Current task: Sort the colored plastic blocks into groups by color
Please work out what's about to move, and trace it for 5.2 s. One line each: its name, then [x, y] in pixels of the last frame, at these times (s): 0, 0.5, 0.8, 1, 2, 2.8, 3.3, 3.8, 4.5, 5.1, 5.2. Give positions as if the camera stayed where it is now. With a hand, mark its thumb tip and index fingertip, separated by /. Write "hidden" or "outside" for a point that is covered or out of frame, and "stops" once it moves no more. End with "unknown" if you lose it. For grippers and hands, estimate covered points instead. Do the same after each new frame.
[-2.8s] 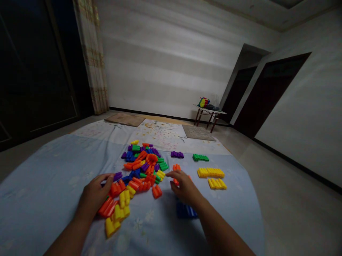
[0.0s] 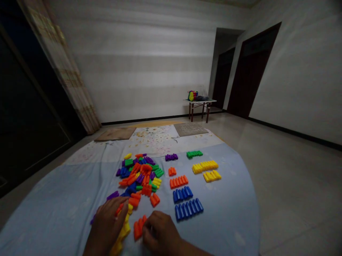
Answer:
orange plastic block: [140, 228] [143, 226] [142, 226] [143, 225] [172, 178] [175, 181] [175, 181] hidden hidden hidden hidden
orange plastic block: [154, 200] [154, 200] [154, 200] [154, 200] [154, 200] [154, 200] [155, 202] [172, 179] [178, 179] [174, 183] [174, 183]
left hand: [127, 206]/[129, 203] [143, 238]/[144, 220] [141, 233]/[141, 218] [140, 231]/[141, 217] [175, 184]/[176, 175] [155, 186]/[153, 183] [155, 207]/[154, 199] [173, 184]/[170, 175] [183, 183]/[179, 175] [168, 187]/[165, 182] [169, 189]/[168, 182]

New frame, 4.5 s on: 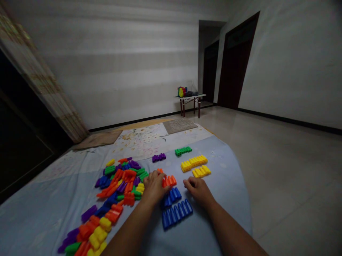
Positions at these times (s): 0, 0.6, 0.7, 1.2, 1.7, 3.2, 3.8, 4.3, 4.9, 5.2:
orange plastic block: [165, 182] [160, 187] [160, 187] [160, 187] [160, 187] hidden hidden hidden hidden hidden
orange plastic block: [129, 199] [129, 199] [129, 199] [131, 199] [131, 202] [153, 191] [157, 189] stops
green plastic block: [137, 194] [137, 194] [137, 194] [137, 194] [137, 194] [137, 194] [137, 194] [137, 194] [136, 209] [136, 213]
left hand: [170, 186]/[167, 177] [152, 194]/[151, 187] [154, 195]/[154, 187] [136, 195]/[132, 186] [135, 204]/[125, 195] [149, 194]/[150, 194] [155, 194]/[156, 192] [125, 183]/[128, 182] [138, 209]/[137, 200] [137, 219]/[138, 202]

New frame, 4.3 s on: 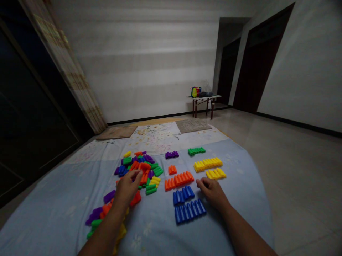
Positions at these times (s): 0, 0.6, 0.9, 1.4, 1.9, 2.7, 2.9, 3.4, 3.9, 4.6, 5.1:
green plastic block: [151, 189] [151, 199] [152, 202] [152, 201] [168, 173] [195, 155] [196, 157] [195, 157] [195, 155] [195, 146] [189, 151]
left hand: [143, 173]/[144, 173] [153, 198]/[151, 190] [152, 208]/[152, 192] [149, 209]/[154, 198] [168, 178]/[165, 170] [196, 159]/[192, 155] [193, 155]/[192, 155] [193, 156]/[192, 155] [194, 160]/[193, 156] [194, 149]/[192, 144] [187, 143]/[184, 140]

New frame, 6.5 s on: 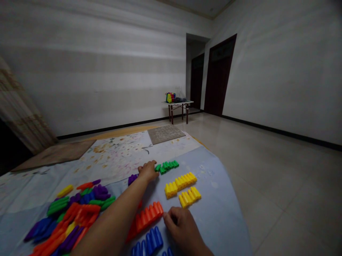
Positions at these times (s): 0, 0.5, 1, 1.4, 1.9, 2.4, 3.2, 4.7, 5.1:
green plastic block: [112, 212] [112, 212] [112, 212] [112, 212] [112, 212] [112, 212] [118, 211] [161, 168] [161, 172]
left hand: [157, 173]/[157, 164] [158, 173]/[155, 169] [159, 173]/[155, 169] [161, 174]/[158, 170] [129, 169]/[131, 175] [85, 233]/[91, 228] [115, 219]/[117, 200] [161, 172]/[160, 164] [127, 178]/[129, 176]

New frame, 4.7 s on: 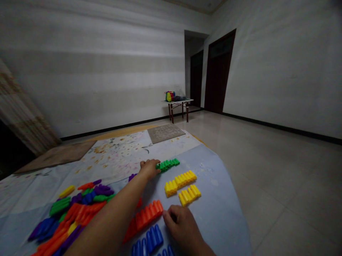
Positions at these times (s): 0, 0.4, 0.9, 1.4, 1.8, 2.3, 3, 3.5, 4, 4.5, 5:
left hand: [160, 171]/[160, 163] [127, 178]/[128, 176] [87, 224]/[93, 215] [49, 231]/[61, 220] [59, 219]/[67, 203] outside/[57, 249] outside outside unknown
right hand: [166, 214]/[169, 226] [166, 214]/[171, 227] [165, 215]/[170, 228] [165, 219]/[171, 230] [165, 217]/[172, 229] [166, 218]/[171, 229] [166, 223]/[171, 231] [166, 223]/[171, 231] [165, 222]/[171, 230] [166, 221]/[171, 231] [166, 219]/[171, 230]

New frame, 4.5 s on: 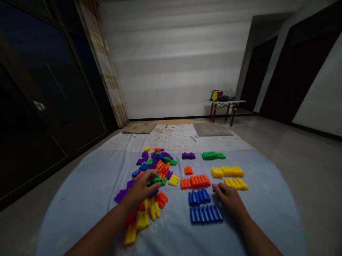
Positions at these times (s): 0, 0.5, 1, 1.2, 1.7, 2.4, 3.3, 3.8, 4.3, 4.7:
green plastic block: [156, 181] [160, 187] [185, 169] [193, 162] [209, 161] stops
green plastic block: [173, 162] [173, 162] [173, 162] [173, 162] [173, 162] [173, 162] [173, 162] [175, 161] [176, 168] [185, 157]
left hand: [158, 184]/[158, 179] [164, 191]/[161, 186] unknown

